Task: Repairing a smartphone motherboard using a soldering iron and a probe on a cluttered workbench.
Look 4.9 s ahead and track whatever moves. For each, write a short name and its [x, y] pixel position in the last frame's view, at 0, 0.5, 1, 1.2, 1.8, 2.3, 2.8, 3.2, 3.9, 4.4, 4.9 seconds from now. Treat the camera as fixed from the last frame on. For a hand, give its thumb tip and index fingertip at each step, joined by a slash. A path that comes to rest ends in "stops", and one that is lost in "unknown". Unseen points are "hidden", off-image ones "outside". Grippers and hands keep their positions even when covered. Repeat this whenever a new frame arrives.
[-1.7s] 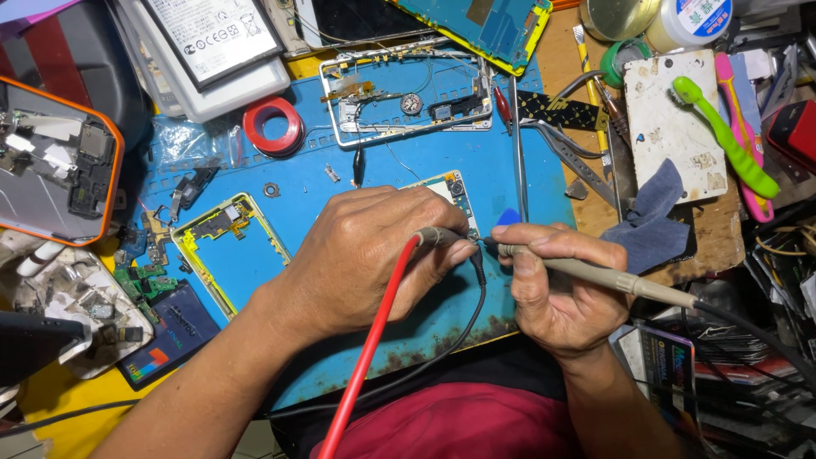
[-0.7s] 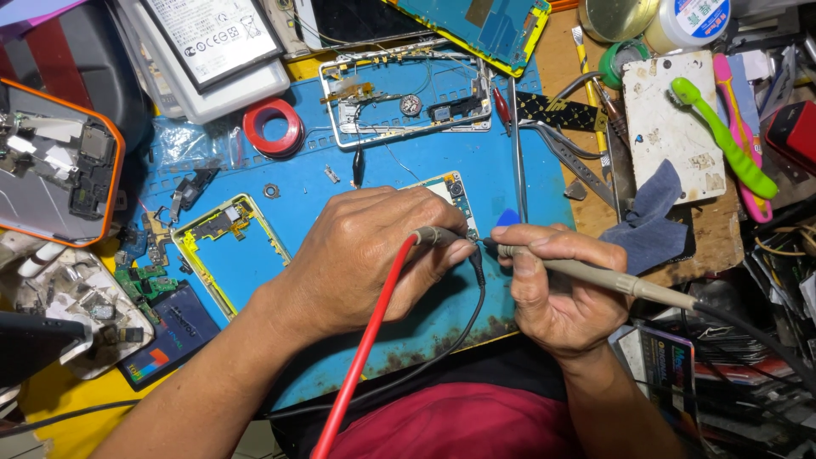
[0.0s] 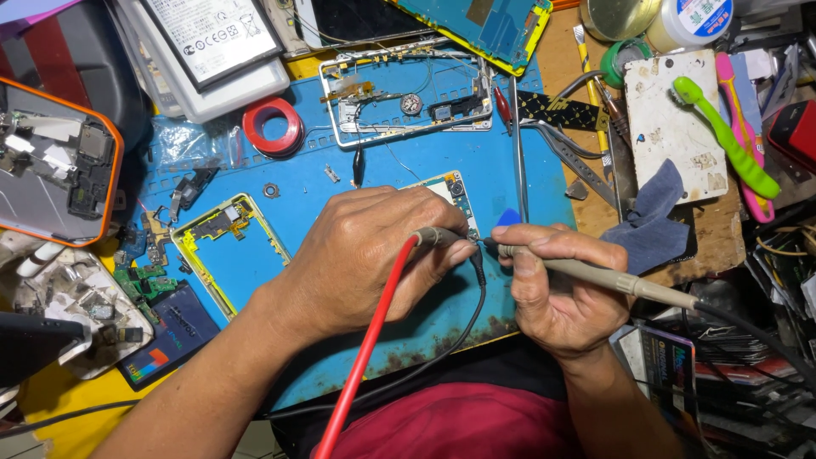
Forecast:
grey test probe with red cable: [441, 237] [441, 237] [440, 237] [440, 237] [438, 235] [388, 201] [263, 161] [176, 216] [207, 212] [205, 219] [202, 220]
grey test probe with black cable: [594, 274] [604, 277] [605, 276] [605, 276] [605, 274] [614, 282] [612, 281] [600, 292] [589, 297] [592, 290] [593, 288]
left hand: [469, 241]/[450, 240] [469, 241]/[452, 239] [471, 243]/[451, 241] [472, 243]/[450, 244] [470, 243]/[450, 242] [433, 214]/[433, 209] [331, 172]/[343, 187] [222, 217]/[251, 221] [247, 218]/[257, 229] stops
right hand: [524, 249]/[547, 246] [532, 249]/[555, 245] [533, 248]/[556, 244] [533, 249]/[558, 243] [533, 249]/[557, 242] [542, 251]/[567, 244] [546, 258]/[566, 242] [532, 264]/[561, 252] [518, 262]/[548, 261] [523, 256]/[553, 257] [523, 256]/[553, 256]

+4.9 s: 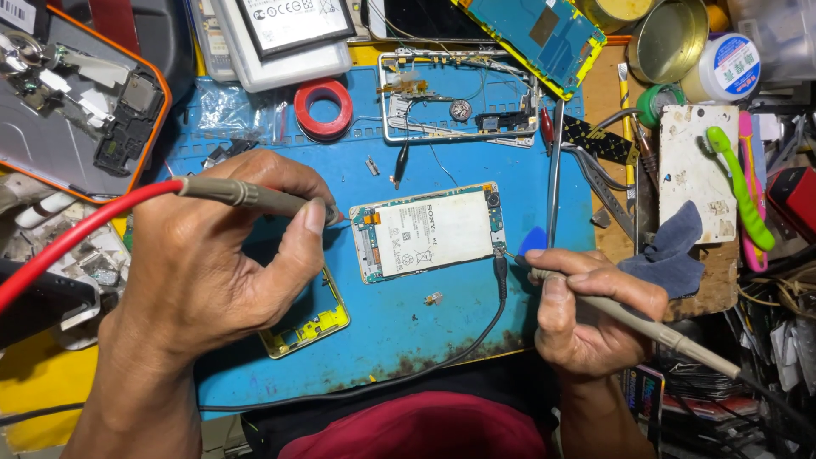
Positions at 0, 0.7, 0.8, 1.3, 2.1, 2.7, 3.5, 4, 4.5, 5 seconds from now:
grey test probe with red cable: [263, 199] [263, 199] [265, 198] [276, 199] [268, 187] [272, 183] [272, 184] [270, 184] stops
grey test probe with black cable: [627, 317] [627, 316] [627, 316] [622, 315] [606, 319] [614, 334] stops
left hand: [313, 205]/[316, 215] [312, 204]/[316, 216] [313, 203]/[315, 214] [318, 208]/[322, 219] [300, 205]/[315, 212] [315, 189]/[327, 196] [310, 182]/[329, 196] [312, 179]/[328, 192] stops
right hand: [558, 278]/[590, 282] [557, 276]/[584, 279] [557, 277]/[586, 280] [555, 276]/[582, 280] [542, 282]/[563, 286] [545, 283]/[560, 304] stops

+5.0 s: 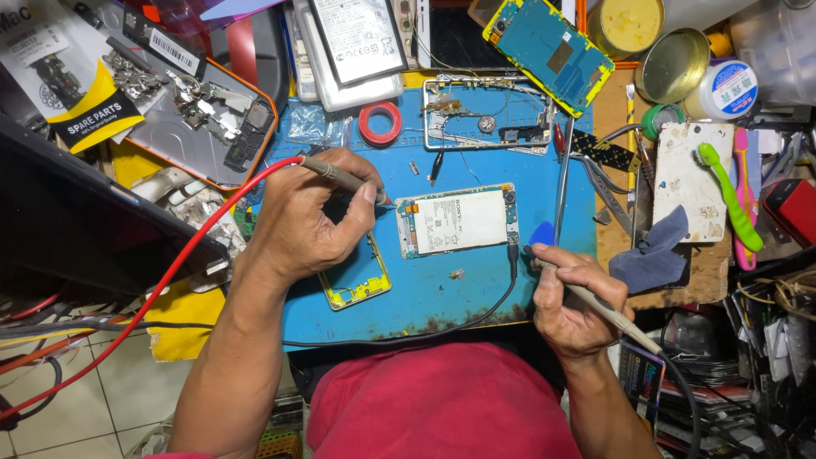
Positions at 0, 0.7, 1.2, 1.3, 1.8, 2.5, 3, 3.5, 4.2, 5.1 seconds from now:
left hand: [374, 177]/[382, 186] [373, 179]/[382, 188] [373, 187]/[374, 201] stops
right hand: [544, 262]/[561, 280] [545, 262]/[561, 279] [549, 265]/[566, 272] [552, 267]/[571, 268] stops

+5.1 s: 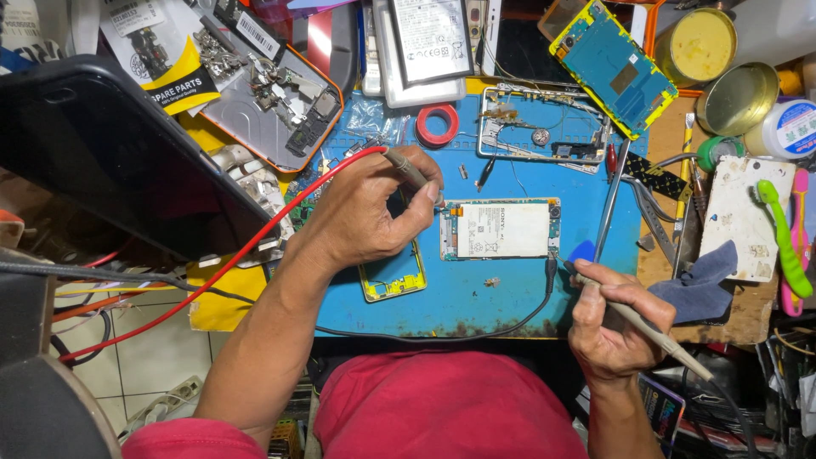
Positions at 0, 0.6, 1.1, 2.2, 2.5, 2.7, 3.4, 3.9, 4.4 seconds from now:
left hand: [431, 188]/[425, 201] [431, 188]/[424, 203] [431, 188]/[424, 205] [435, 185]/[432, 196] [436, 185]/[433, 196] [436, 186]/[433, 197] [443, 189]/[446, 195] stops

